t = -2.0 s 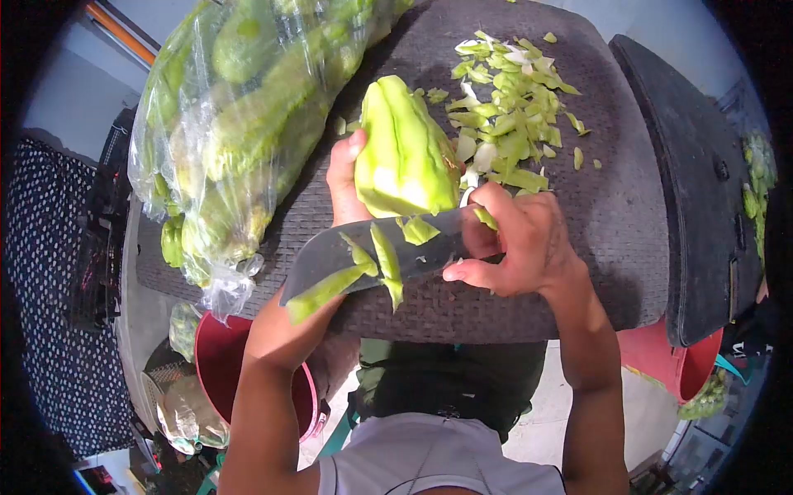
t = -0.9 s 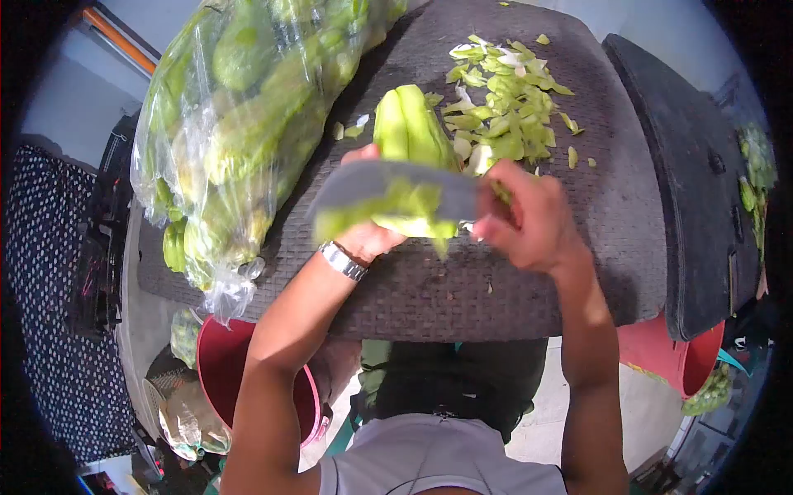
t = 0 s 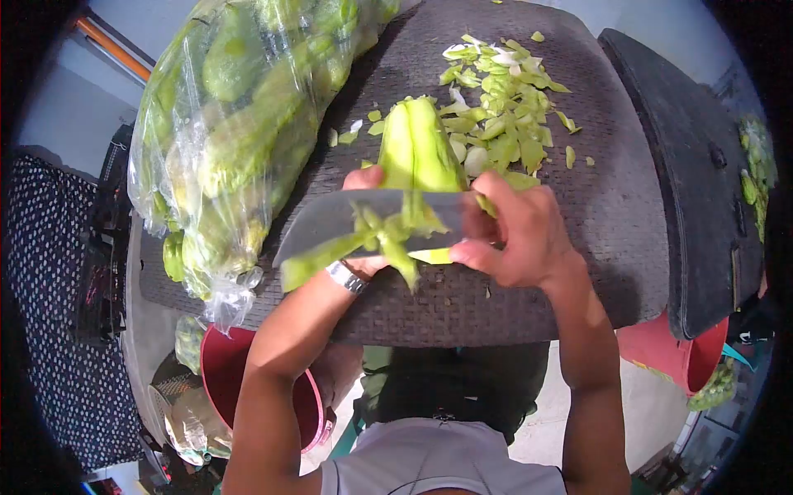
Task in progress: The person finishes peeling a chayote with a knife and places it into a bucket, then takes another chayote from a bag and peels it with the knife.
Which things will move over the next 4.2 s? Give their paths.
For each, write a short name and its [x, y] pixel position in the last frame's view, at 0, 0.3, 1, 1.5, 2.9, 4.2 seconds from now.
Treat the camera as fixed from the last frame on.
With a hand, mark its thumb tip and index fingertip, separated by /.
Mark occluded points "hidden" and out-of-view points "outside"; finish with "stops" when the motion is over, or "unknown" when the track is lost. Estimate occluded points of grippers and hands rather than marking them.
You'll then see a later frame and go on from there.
partly peeled chayote: [419, 163] [426, 158] [420, 200] [417, 174] [417, 167] [406, 149]
large knife with red handle: [415, 220] [421, 200] [480, 152] [529, 95] [406, 222] [436, 184]
left hand: [367, 156]/[434, 150] [387, 150]/[439, 147] [358, 154]/[454, 145] [367, 144]/[425, 130] [374, 146]/[430, 139] [359, 152]/[417, 135]
right hand: [449, 243]/[487, 207] [451, 236]/[491, 203] [505, 180]/[539, 172] [548, 133]/[569, 155] [432, 254]/[473, 215] [466, 204]/[500, 187]

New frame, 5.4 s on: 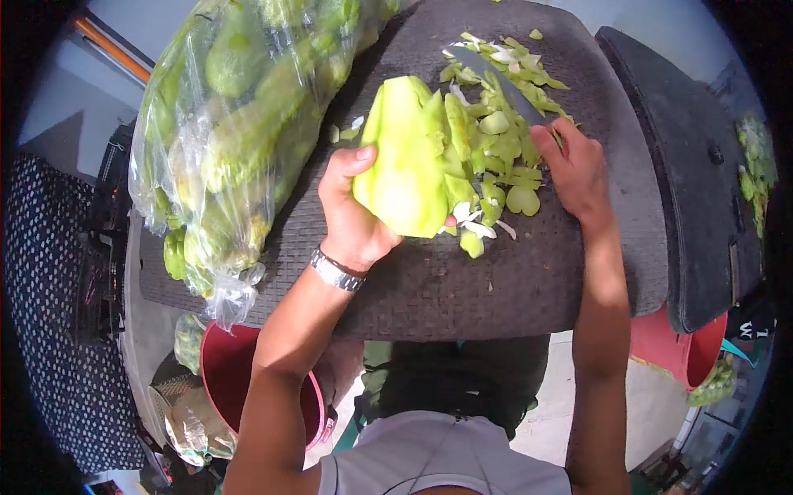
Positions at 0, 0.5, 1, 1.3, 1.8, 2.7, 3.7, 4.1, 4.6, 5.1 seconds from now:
partly peeled chayote: [404, 158] [415, 162] [407, 144] [407, 141] [404, 136] [417, 143] [440, 186] [447, 177] [443, 182] [444, 190]
large knife with red handle: [518, 99] [455, 135] [407, 198] [406, 202] [415, 189] [434, 174] [438, 155] [434, 179] [479, 115] [443, 167]
left hand: [355, 145]/[424, 121] [384, 141]/[422, 123] [372, 124]/[416, 122] [361, 122]/[412, 118] [359, 125]/[407, 112] [364, 141]/[417, 131] [430, 186]/[443, 152] [442, 205]/[440, 158] [445, 204]/[450, 149] [431, 205]/[440, 165]
right hand: [531, 131]/[551, 143] [480, 170]/[510, 174] [438, 231]/[477, 201] [435, 238]/[473, 202] [444, 221]/[484, 195] [461, 208]/[495, 192] [471, 187]/[506, 184] [466, 209]/[501, 188] [505, 158]/[531, 165] [471, 200]/[509, 184]

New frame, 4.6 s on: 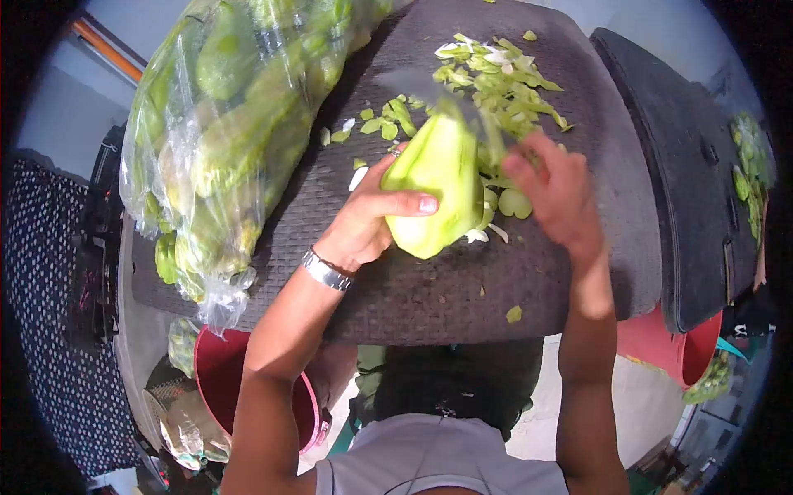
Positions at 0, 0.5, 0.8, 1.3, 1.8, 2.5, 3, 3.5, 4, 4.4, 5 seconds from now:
partly peeled chayote: [434, 186] [436, 194] [431, 188] [429, 183] [450, 202] [405, 151] [417, 181] [441, 165] [425, 180] [429, 165] [431, 203]
large knife with red handle: [471, 118] [434, 170] [508, 112] [441, 141] [480, 105] [566, 139] [450, 167] [425, 214] [459, 152] [418, 205] [486, 155]
left hand: [436, 209]/[442, 152] [422, 209]/[431, 168] [415, 203]/[437, 157] [448, 204]/[429, 147] [454, 222]/[448, 168] [354, 120]/[408, 117] [382, 149]/[437, 146] [391, 174]/[425, 163] [397, 183]/[435, 160] [380, 150]/[452, 162] [386, 185]/[455, 178]
right hand: [497, 162]/[524, 168] [463, 204]/[501, 187] [520, 142]/[548, 158] [454, 186]/[493, 186] [489, 154]/[519, 164] [578, 184]/[581, 206] [475, 220]/[512, 214] [456, 255]/[505, 228] [496, 195]/[524, 191] [456, 242]/[495, 206] [511, 185]/[538, 165]

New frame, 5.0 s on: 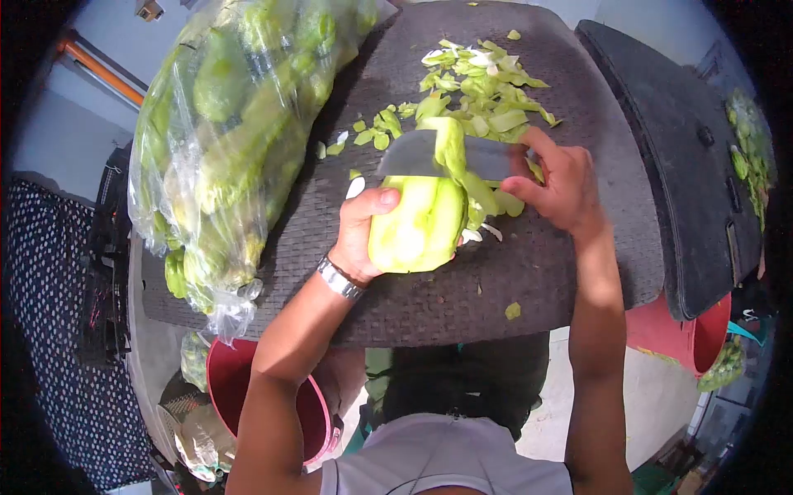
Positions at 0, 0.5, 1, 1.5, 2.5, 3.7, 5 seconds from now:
partly peeled chayote: [421, 208] [405, 176] [408, 168] [405, 175] [408, 179] [423, 159] [423, 183]
large knife with red handle: [471, 157] [487, 114] [401, 220] [400, 239] [470, 113] [412, 203] [487, 93]
left hand: [376, 194]/[445, 182] [361, 145]/[412, 140] [368, 155]/[422, 149] [371, 158]/[424, 151] [361, 146]/[415, 143] [397, 185]/[416, 168] [412, 199]/[437, 161]
right hand: [496, 185]/[524, 162] [503, 150]/[526, 153] [428, 247]/[466, 210] [422, 268]/[466, 220] [496, 148]/[521, 170] [439, 239]/[473, 204] [518, 140]/[536, 159]

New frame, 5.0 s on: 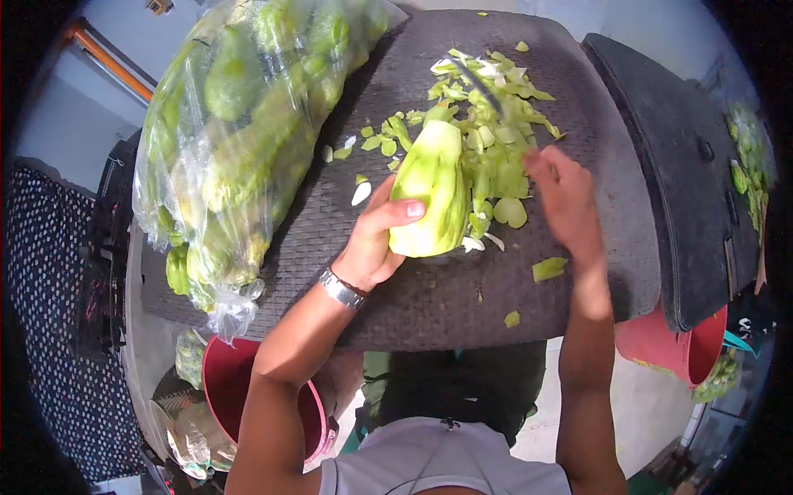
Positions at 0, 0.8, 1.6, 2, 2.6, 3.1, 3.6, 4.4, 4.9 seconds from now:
partly peeled chayote: [431, 192] [399, 186] [432, 250] [426, 265] [444, 245] [443, 261] [443, 266] [451, 255] [454, 294]
large knife with red handle: [496, 105] [520, 144] [422, 299] [525, 179] [449, 300] [469, 272] [482, 273] [449, 290] [500, 234]
left hand: [421, 207]/[445, 170] [360, 143]/[407, 138] [392, 214]/[456, 205] [383, 225]/[440, 219] [406, 229]/[453, 215] [392, 230]/[444, 220] [389, 231]/[454, 224] [394, 261]/[449, 242] [416, 292]/[481, 249]
right hand: [524, 152]/[540, 172] [544, 134]/[505, 192] [443, 337]/[495, 298] [539, 233]/[563, 228] [468, 330]/[513, 295] [495, 314]/[531, 287] [501, 302]/[535, 273] [485, 320]/[516, 294] [530, 248]/[552, 232]

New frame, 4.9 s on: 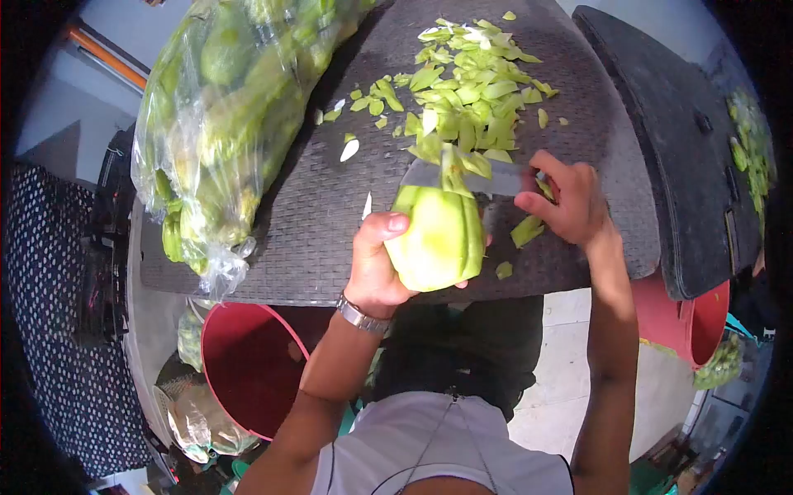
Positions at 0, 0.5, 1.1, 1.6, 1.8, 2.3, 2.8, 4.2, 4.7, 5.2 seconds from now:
partly peeled chayote: [436, 229] [428, 194] [423, 194] [418, 207] [425, 193] [419, 211] [436, 198] [425, 191] [413, 207] [426, 187]
large knife with red handle: [486, 178] [446, 242] [437, 256] [460, 187] [423, 248] [518, 135] [431, 238] [408, 246] [514, 133] [404, 243]
left hand: [393, 221]/[465, 188] [384, 187]/[440, 175] [382, 178]/[434, 166] [369, 181]/[421, 171] [375, 180]/[437, 166] [370, 189]/[436, 173] [359, 210]/[408, 193] [383, 178]/[430, 167] [364, 180]/[413, 170] [377, 177]/[436, 161]
right hand: [516, 190]/[540, 178] [473, 268]/[512, 237] [459, 278]/[501, 236] [485, 225]/[522, 210] [447, 283]/[489, 239] [531, 175]/[558, 178] [463, 263]/[496, 225] [438, 285]/[477, 244] [522, 177]/[544, 172] [442, 281]/[479, 236]

